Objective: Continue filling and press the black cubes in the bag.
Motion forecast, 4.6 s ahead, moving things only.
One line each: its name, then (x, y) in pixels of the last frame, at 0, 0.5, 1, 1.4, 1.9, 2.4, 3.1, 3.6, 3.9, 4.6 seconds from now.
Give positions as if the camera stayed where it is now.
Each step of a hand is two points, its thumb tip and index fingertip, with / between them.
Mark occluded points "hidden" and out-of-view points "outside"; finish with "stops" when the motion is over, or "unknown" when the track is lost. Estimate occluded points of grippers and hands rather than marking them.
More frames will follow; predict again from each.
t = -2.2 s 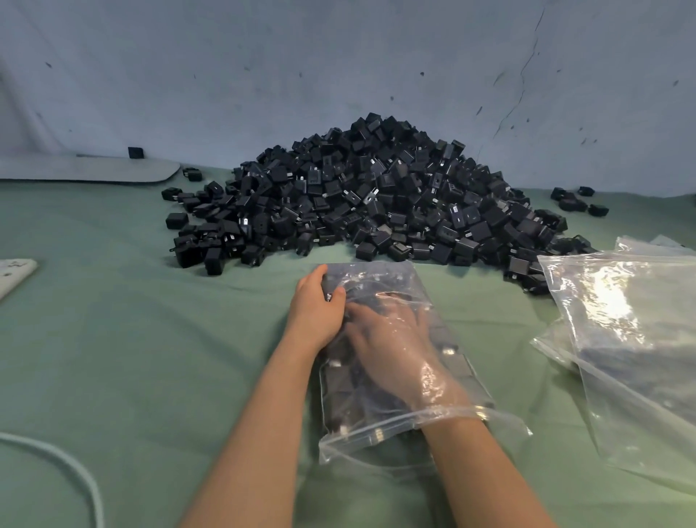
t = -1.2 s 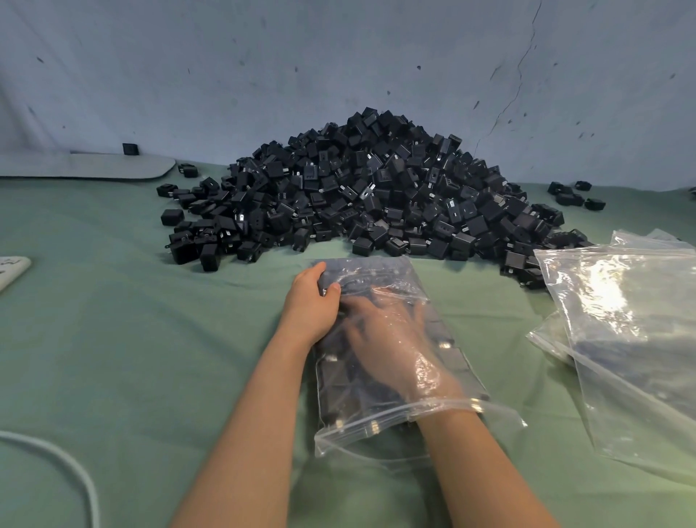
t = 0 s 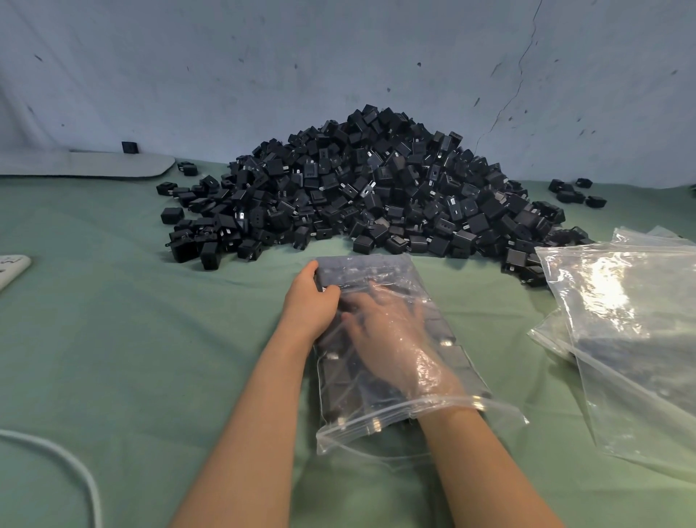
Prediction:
left hand: (331, 291)/(343, 271) (328, 288)/(341, 271) (328, 291)/(341, 265) (328, 288)/(337, 262) (327, 288)/(339, 276) (326, 285)/(335, 290) (324, 287)/(330, 282) (331, 285)/(328, 261) (332, 282)/(329, 256) (333, 266)/(318, 243)
right hand: (343, 307)/(333, 290) (346, 312)/(338, 294) (344, 312)/(335, 286) (345, 312)/(334, 291) (344, 311)/(338, 287) (344, 312)/(334, 290) (343, 312)/(333, 287) (342, 313)/(331, 293) (348, 316)/(338, 294) (385, 235)/(371, 241)

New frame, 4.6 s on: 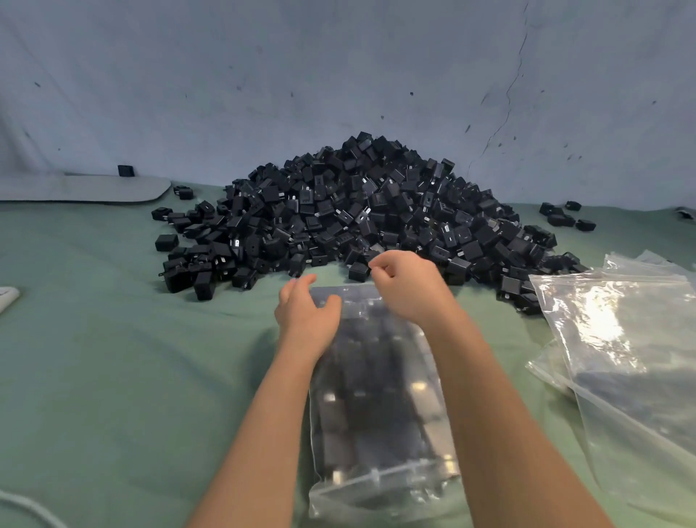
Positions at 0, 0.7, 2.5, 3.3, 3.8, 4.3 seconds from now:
clear zip bag filled with black cubes: (376, 397) (373, 379) (385, 393) stops
black cube charger plug: (359, 272) (343, 255) hidden hidden hidden hidden
left hand: (328, 297)/(314, 274) (328, 234)/(339, 245) (399, 304)/(401, 300) (352, 308)/(353, 288) (353, 309)/(364, 292) (352, 309)/(358, 286)
right hand: (380, 268)/(367, 273) (352, 251)/(327, 242) (358, 350)/(362, 327) (353, 344)/(356, 333) (354, 346)/(354, 328) (353, 345)/(356, 327)

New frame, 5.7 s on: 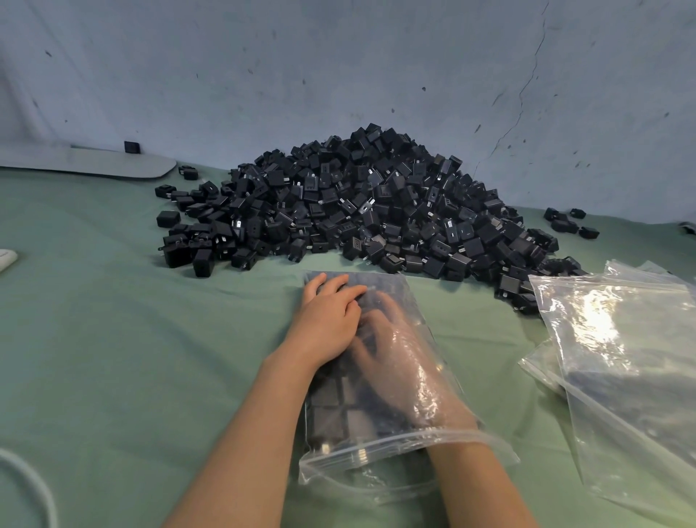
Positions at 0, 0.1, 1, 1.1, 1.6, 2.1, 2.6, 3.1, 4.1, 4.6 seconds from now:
left hand: (350, 295)/(363, 280) (351, 295)/(363, 280) (348, 294)/(353, 272) (348, 293)/(355, 273) (321, 289)/(319, 282) (322, 296)/(317, 283) (323, 294)/(319, 271) (326, 294)/(322, 266) (347, 298)/(369, 283) (350, 304)/(371, 286)
right hand: (347, 333)/(351, 320) (346, 332)/(351, 323) (347, 334)/(351, 321) (347, 333)/(350, 323) (340, 338)/(353, 342) (342, 336)/(355, 340) (347, 335)/(356, 337) (347, 334)/(355, 330) (347, 334)/(349, 322) (349, 332)/(350, 318)

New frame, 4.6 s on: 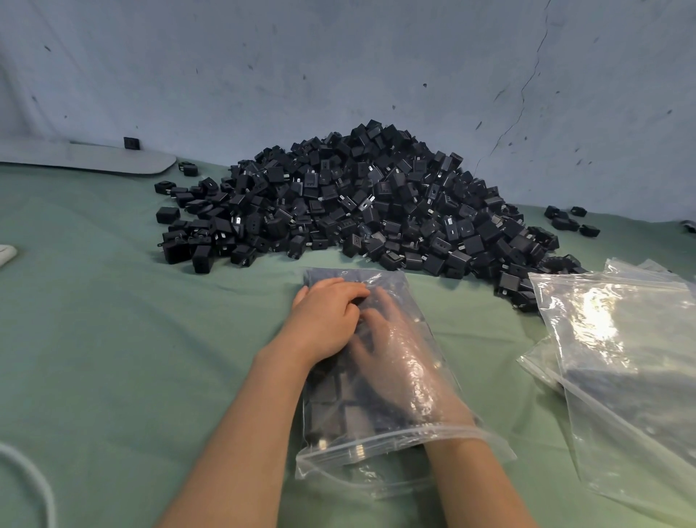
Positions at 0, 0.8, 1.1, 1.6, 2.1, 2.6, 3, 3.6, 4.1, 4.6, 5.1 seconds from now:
left hand: (349, 301)/(370, 282) (350, 299)/(373, 283) (346, 299)/(367, 284) (337, 291)/(348, 282) stops
right hand: (348, 329)/(350, 315) (349, 330)/(350, 309) (347, 331)/(348, 305) (347, 335)/(347, 304) (348, 332)/(363, 314) (347, 328)/(371, 283) (345, 321)/(361, 291) (347, 321)/(366, 290) (344, 319)/(360, 287) (343, 319)/(360, 289) (345, 321)/(363, 293)

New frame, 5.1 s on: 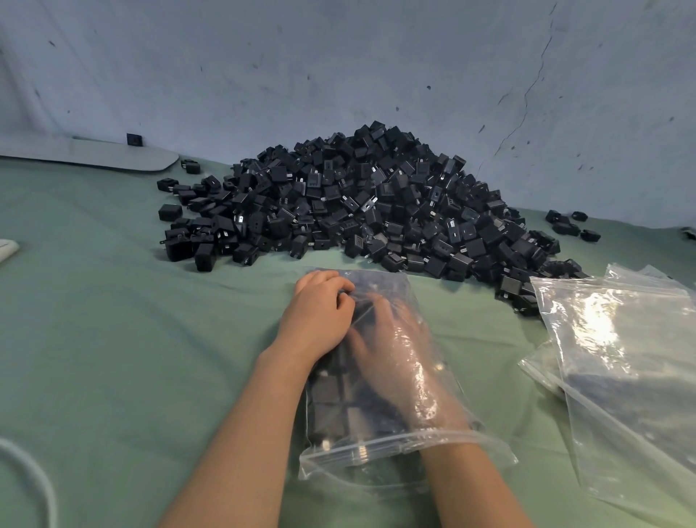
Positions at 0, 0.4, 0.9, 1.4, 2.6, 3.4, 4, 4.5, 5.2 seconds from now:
clear zip bag filled with black cubes: (381, 382) (380, 382) (376, 380) (366, 379) (367, 378) (363, 374) stops
left hand: (340, 288)/(352, 281) (360, 283)/(374, 284) (362, 296)/(367, 281) (346, 295)/(325, 267) (349, 293)/(319, 263) (380, 301)/(338, 247) (377, 300)/(334, 252) (377, 301)/(336, 252) (376, 295)/(343, 259)
right hand: (347, 322)/(366, 294) (351, 318)/(360, 287) (385, 461)/(369, 478) (388, 294)/(382, 298) (380, 302)/(384, 295) (381, 269)/(360, 269) (379, 268)/(365, 268) (369, 268)/(364, 273) (376, 263)/(369, 259)

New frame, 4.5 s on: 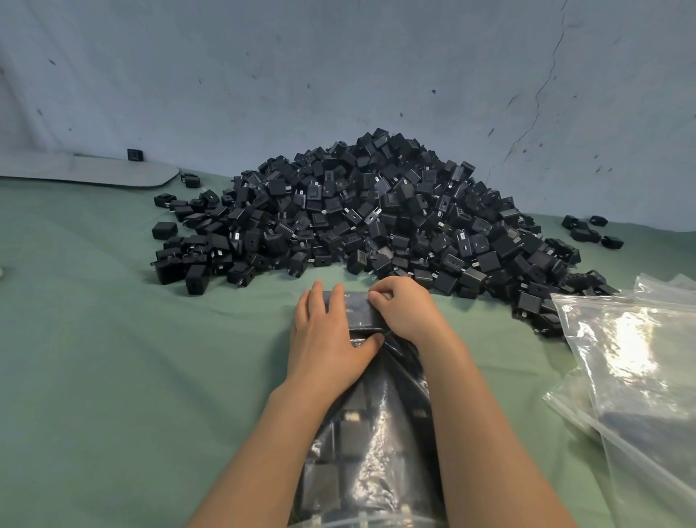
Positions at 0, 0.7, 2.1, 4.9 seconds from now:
clear zip bag filled with black cubes: (368, 412) (365, 412) (364, 435) (387, 416)
left hand: (381, 327)/(335, 272) (380, 320)/(344, 280) (368, 361)/(380, 372) (420, 333)/(395, 327)
right hand: (372, 289)/(367, 294) (380, 283)/(372, 277) (383, 421)/(345, 401) unknown

